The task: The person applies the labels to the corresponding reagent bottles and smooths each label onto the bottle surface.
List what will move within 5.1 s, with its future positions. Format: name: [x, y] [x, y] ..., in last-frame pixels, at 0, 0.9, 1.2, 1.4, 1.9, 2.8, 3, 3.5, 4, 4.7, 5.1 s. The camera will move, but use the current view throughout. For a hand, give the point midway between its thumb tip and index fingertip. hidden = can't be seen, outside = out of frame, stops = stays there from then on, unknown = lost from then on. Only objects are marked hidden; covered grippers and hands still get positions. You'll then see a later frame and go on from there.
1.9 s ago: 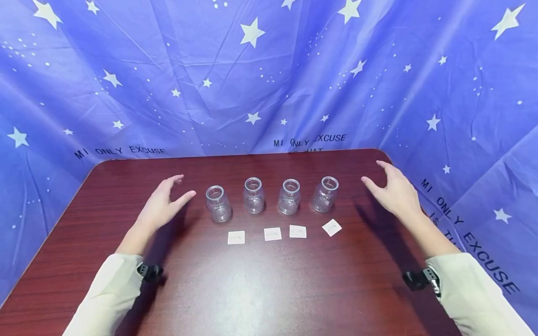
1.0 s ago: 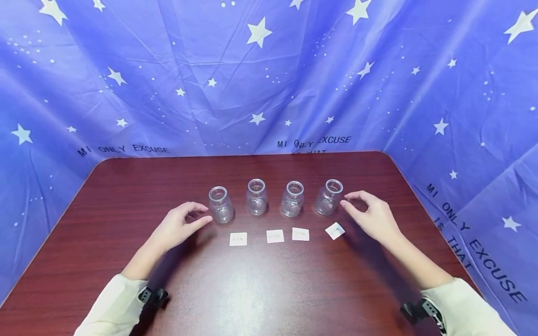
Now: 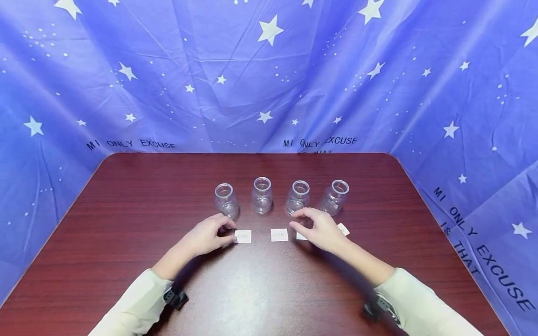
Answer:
white sticker label with writing: [243, 236] [242, 237] [242, 236] [243, 237] [245, 235] [248, 232] [248, 227] [250, 227] [250, 234] [252, 234] [255, 232]
left hand: [238, 236] [238, 239] [239, 239] [238, 239] [237, 239] [242, 240] [241, 236] [247, 238] [251, 237] stops
right hand: [295, 222] [254, 237] [251, 238] [251, 239] [253, 238] [257, 235] [258, 229] [253, 235] [254, 237] [258, 236] [263, 233]

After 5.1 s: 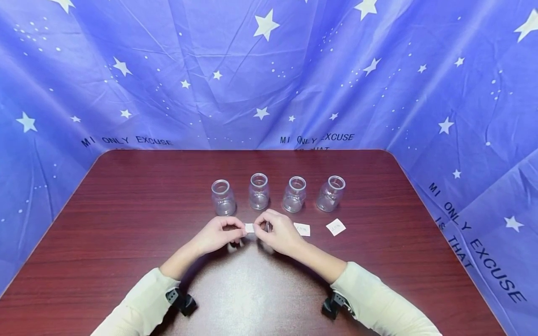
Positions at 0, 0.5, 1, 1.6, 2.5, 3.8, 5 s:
white sticker label with writing: [252, 228] [254, 225] [255, 216] [263, 213] [263, 217] [255, 222] [249, 223]
white label backing paper: [249, 228] [248, 226] [248, 225] [244, 226] [233, 230] stops
left hand: [248, 234] [248, 236] [245, 235] [239, 236] [226, 240] [246, 228] [251, 221]
right hand: [259, 229] [263, 225] [268, 218] [276, 212] [275, 216] [267, 221] [258, 228]

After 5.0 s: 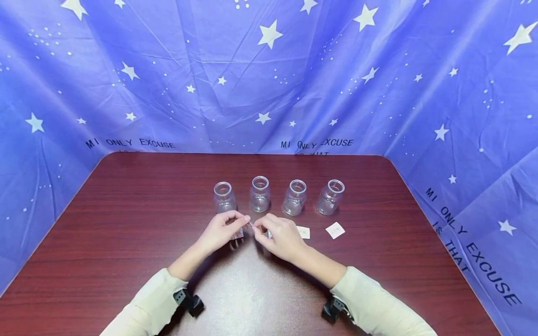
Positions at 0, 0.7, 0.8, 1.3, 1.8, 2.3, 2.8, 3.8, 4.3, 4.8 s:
white sticker label with writing: [250, 224] [254, 220] [254, 221] [251, 221] [243, 223] [233, 219] [228, 215] [226, 211] stops
left hand: [252, 223] [249, 224] [248, 223] [246, 223] [238, 226] [228, 222] [222, 218] [220, 214] [220, 213] [219, 205]
right hand: [259, 229] [261, 228] [261, 227] [264, 223] [256, 226] [245, 221] [239, 217] [237, 212] [237, 209] [233, 203]

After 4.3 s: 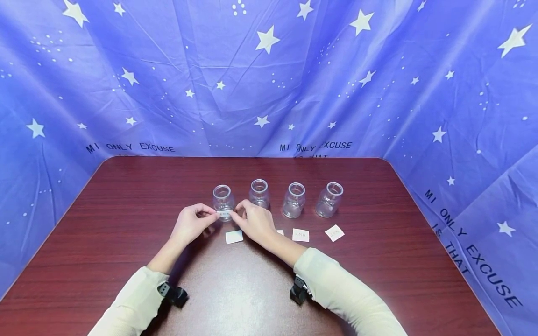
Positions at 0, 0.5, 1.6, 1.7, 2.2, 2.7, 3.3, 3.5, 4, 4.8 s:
left hand: [219, 216] [218, 208] [219, 209] [219, 209] [218, 209] [217, 209] [220, 214] [231, 218] [254, 231] [272, 240]
right hand: [237, 212] [232, 207] [235, 207] [235, 207] [235, 206] [240, 210] [258, 219] [264, 222] [279, 232] [286, 238]

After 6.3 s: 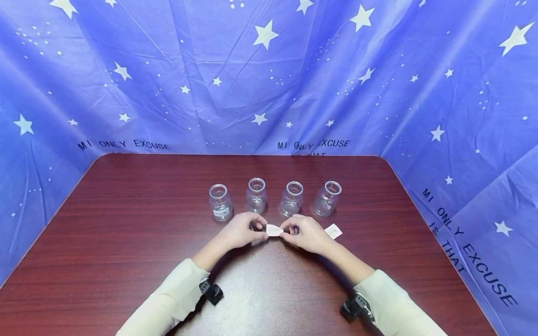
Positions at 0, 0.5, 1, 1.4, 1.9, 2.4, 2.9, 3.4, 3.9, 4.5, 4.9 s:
white sticker label with writing: [274, 231] [276, 227] [275, 225] [273, 228] [273, 231] [275, 231] [279, 227] [280, 218] stops
left hand: [270, 232] [272, 235] [273, 235] [276, 236] [276, 235] [276, 233] [272, 233] [269, 233] [267, 234] [264, 238] [261, 240]
right hand: [285, 235] [286, 231] [282, 232] [277, 234] [277, 235] [280, 233] [287, 228] [291, 222] [297, 218] stops

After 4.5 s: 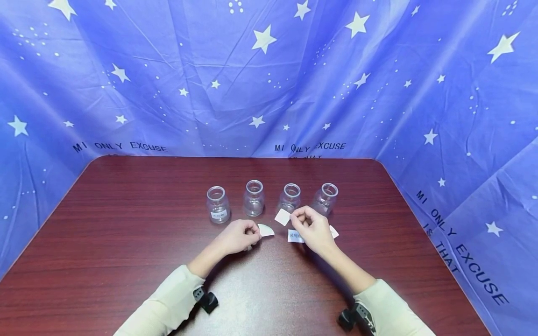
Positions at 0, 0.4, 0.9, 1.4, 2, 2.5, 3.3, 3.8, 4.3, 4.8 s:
white sticker label with writing: [282, 217] [282, 219] [281, 219] [279, 221] [276, 222] [273, 222] [271, 219] [272, 219] [269, 220] [267, 220]
left hand: [262, 240] [258, 242] [258, 242] [259, 241] [266, 233] [270, 225] [270, 221] [267, 222] stops
right hand: [296, 219] [295, 220] [294, 221] [293, 222] [288, 224] [284, 224] [276, 230] [277, 229] [281, 224] [279, 223]

